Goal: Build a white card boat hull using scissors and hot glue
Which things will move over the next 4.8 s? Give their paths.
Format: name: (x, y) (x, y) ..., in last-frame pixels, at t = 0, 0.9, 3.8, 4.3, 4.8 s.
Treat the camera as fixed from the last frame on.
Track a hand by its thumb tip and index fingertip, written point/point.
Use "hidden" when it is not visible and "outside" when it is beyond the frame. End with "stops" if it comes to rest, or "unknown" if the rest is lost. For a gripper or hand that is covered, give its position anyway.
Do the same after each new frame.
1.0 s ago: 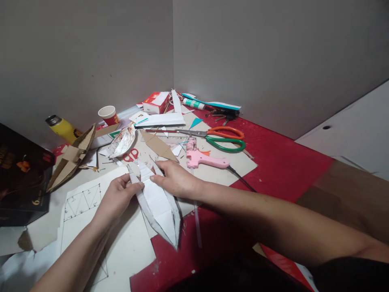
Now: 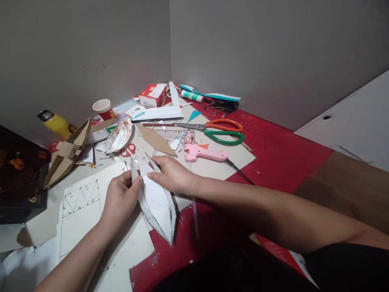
white and teal card boat hull: (156, 200) (154, 211) (154, 215) (156, 214) (151, 219)
left hand: (144, 176)/(147, 175) (133, 171)/(132, 166) (130, 171)/(143, 163) unknown
right hand: (151, 174)/(146, 172) (145, 183)/(136, 170) (142, 174)/(151, 191) (141, 175)/(146, 187) (136, 172)/(145, 193)

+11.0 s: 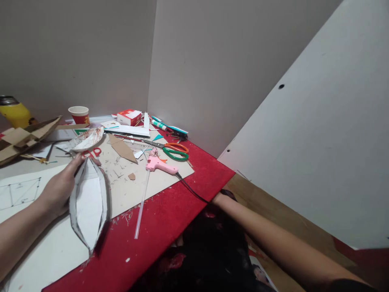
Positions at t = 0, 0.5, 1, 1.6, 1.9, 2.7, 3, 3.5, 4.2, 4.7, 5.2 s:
white and teal card boat hull: (89, 204) (88, 205) (87, 205) (85, 204) (85, 205) (84, 205) (83, 209) (86, 211) (86, 211) (83, 212) (85, 215)

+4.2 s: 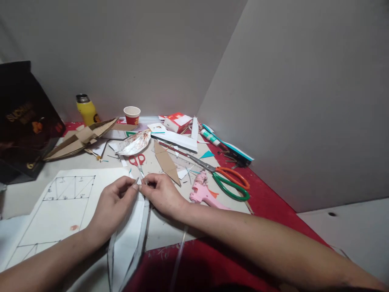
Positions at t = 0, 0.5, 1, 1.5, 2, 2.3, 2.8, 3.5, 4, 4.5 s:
white and teal card boat hull: (129, 235) (127, 238) (128, 241) (126, 241) (137, 224) (135, 222) (140, 223) (139, 226) (138, 231) (138, 235)
left hand: (139, 185)/(140, 186) (138, 184)/(139, 184) (139, 184)/(140, 185) (138, 183)/(140, 189) (137, 185)/(135, 191) (136, 184)/(136, 187) (140, 189)/(143, 189) (141, 189)/(142, 197) (143, 187)/(145, 200) (144, 185)/(152, 187)
right hand: (141, 187)/(144, 193) (138, 186)/(144, 193) (139, 186)/(148, 194) (139, 187)/(146, 194) (145, 178)/(148, 182) (142, 187)/(144, 189) (147, 187)/(155, 190) (145, 190)/(154, 192) (144, 193)/(152, 196) (144, 196)/(150, 200)

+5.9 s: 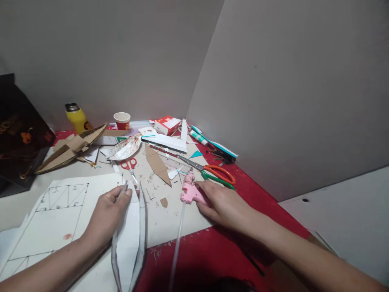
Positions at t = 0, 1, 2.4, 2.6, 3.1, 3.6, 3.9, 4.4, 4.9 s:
white and teal card boat hull: (129, 234) (130, 235) (124, 224) (122, 223) (124, 211) (118, 222) (116, 226) (125, 224) (129, 214)
pink hot glue gun: (193, 192) (159, 167) (168, 163) (170, 179) (170, 183) hidden hidden hidden (171, 198)
left hand: (135, 189)/(138, 188) (139, 195)/(135, 195) (131, 195)/(131, 194) (126, 191)/(124, 191) (120, 188)/(117, 189) (124, 198)/(123, 198) (127, 201)/(126, 198) (131, 207)/(131, 195) (129, 198)/(126, 169)
right hand: (200, 201)/(195, 192) (144, 182)/(148, 181) (164, 172)/(168, 173) (174, 183)/(174, 179) (177, 183)/(175, 180) (133, 204)/(137, 190) (125, 198)/(135, 191) (129, 184)/(143, 189) (141, 166)/(145, 176)

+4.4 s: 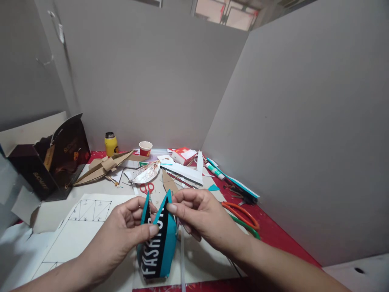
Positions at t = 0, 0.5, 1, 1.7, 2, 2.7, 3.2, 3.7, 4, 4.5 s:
white and teal card boat hull: (157, 239) (158, 232) (146, 219) (132, 206) (131, 204) (165, 213) (155, 188) (169, 191) (194, 191) (200, 189)
left hand: (163, 225)/(160, 215) (160, 217)/(155, 191) (153, 210)/(149, 188) (151, 243)/(163, 226) (152, 246)/(165, 228) (146, 217)/(150, 196) (145, 205)/(152, 192) (133, 193)/(144, 183) (136, 201)/(146, 185) (150, 218)/(158, 198)
right hand: (165, 204)/(171, 212) (171, 191)/(171, 201) (171, 191)/(171, 189) (165, 199)/(162, 213) (164, 200)/(163, 208) (189, 193)/(192, 201) (182, 199)/(166, 192) (160, 197)/(159, 193) (181, 192)/(177, 190) (185, 194)/(185, 197)

